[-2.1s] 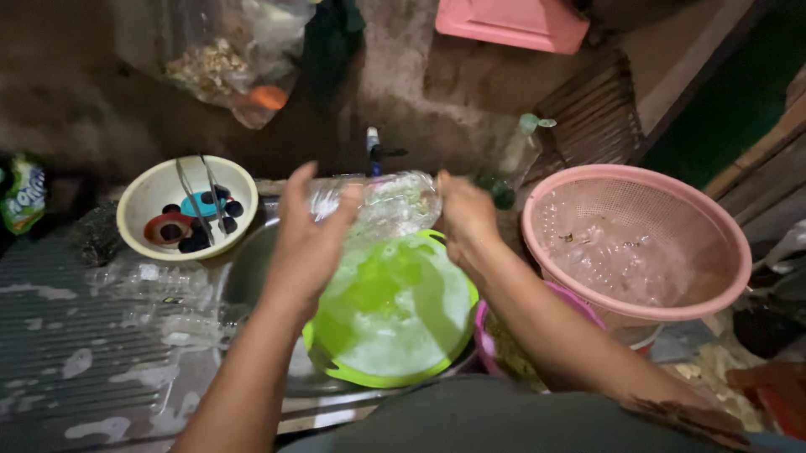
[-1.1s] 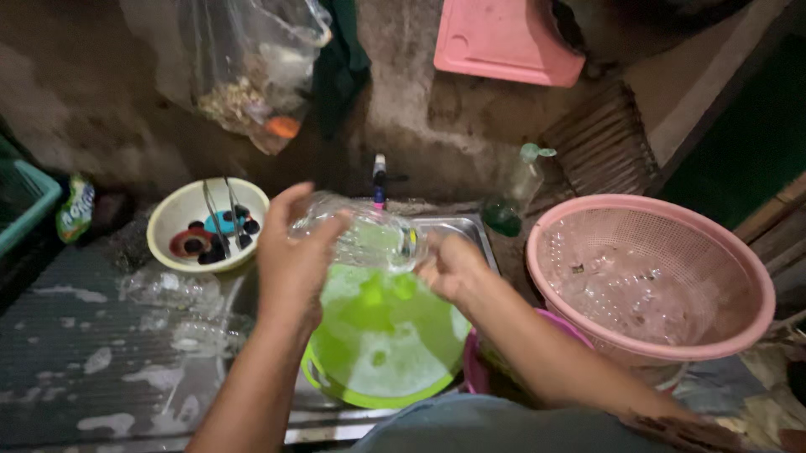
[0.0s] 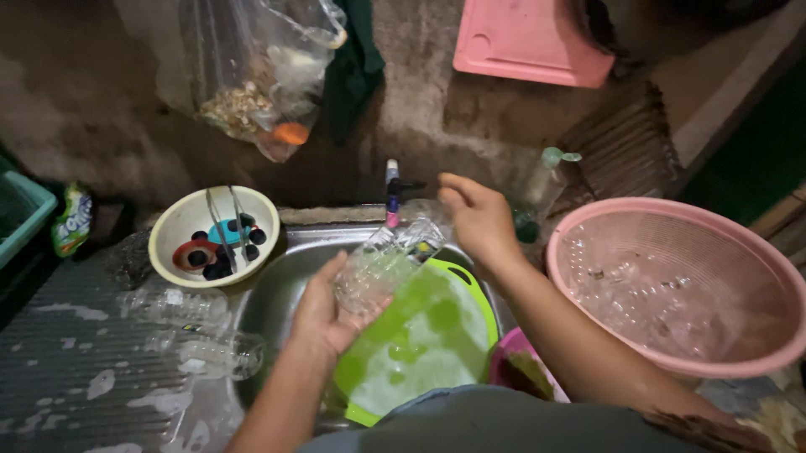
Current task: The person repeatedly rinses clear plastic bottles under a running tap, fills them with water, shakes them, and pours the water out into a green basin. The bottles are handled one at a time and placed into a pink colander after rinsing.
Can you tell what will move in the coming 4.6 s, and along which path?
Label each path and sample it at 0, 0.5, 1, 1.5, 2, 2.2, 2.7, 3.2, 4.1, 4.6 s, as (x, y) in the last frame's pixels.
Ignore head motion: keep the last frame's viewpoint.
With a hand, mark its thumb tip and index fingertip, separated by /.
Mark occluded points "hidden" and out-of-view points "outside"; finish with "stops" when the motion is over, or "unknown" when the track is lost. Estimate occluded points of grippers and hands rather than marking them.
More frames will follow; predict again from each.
clear plastic bottle: (390, 259) (386, 245) (385, 245) (397, 247) (384, 237) (372, 235) (373, 246) (373, 229) (371, 241) (362, 224)
left hand: (342, 253)/(364, 256) (386, 235)/(356, 193) (337, 251)/(368, 254) (350, 245)/(381, 253) (391, 223)/(354, 183) (320, 213)/(311, 203) (328, 266)/(365, 260) (363, 217)/(325, 187) (320, 258)/(359, 257) (355, 213)/(324, 170)
right hand: (443, 194)/(443, 180) (428, 263)/(412, 256) (421, 175)/(420, 160) (444, 167)/(435, 168) (415, 251)/(393, 251) (437, 212)/(427, 222) (410, 181)/(408, 154) (430, 248)/(412, 245) (413, 179)/(412, 152) (427, 228)/(406, 230)

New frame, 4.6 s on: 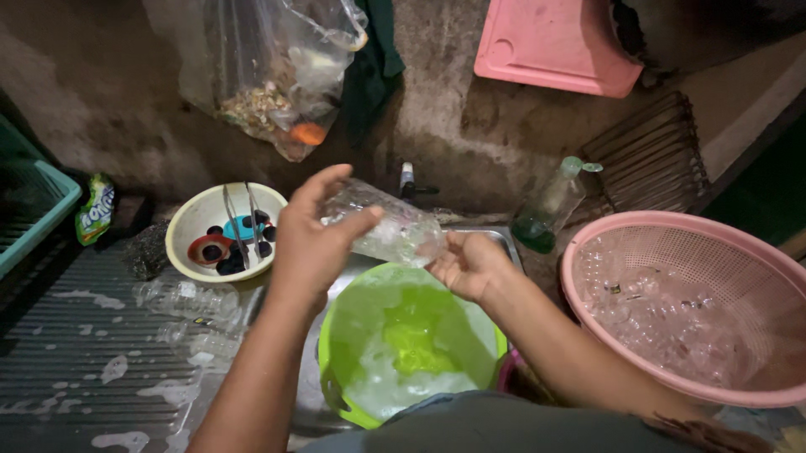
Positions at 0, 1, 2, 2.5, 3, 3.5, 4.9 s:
clear plastic bottle: (382, 224) (394, 245) (383, 231) (408, 248) (425, 273) (441, 294) (411, 292)
left hand: (377, 213)/(347, 169) (335, 252)/(379, 261) (334, 249)/(371, 248) (369, 251)/(405, 259) (361, 248)/(382, 257) (358, 236)/(385, 245) (426, 269)/(400, 269)
right hand: (445, 230)/(424, 232) (441, 182)/(445, 154) (426, 178)/(434, 150) (425, 182)/(454, 151) (401, 215)/(392, 215) (406, 236)/(388, 261) (424, 200)/(429, 182)

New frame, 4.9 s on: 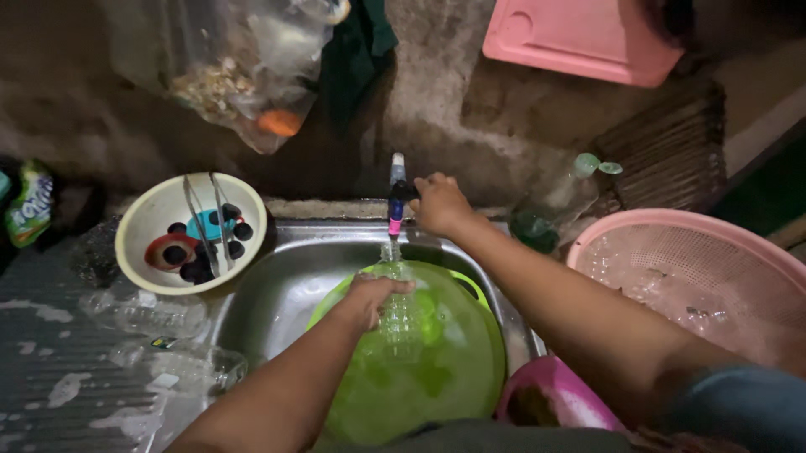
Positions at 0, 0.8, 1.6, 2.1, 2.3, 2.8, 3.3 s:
left hand: (414, 282)/(385, 278) (411, 273)/(401, 270) (420, 273)/(404, 272) (413, 279)/(398, 266) (411, 278)/(378, 261) (411, 276)/(396, 264) (407, 288)/(383, 274)
right hand: (412, 205)/(419, 185) (424, 211)/(415, 199) (422, 205)/(418, 196) (424, 205)/(419, 196) (424, 205)/(418, 196) (423, 206)/(419, 196) (427, 197)/(417, 191)

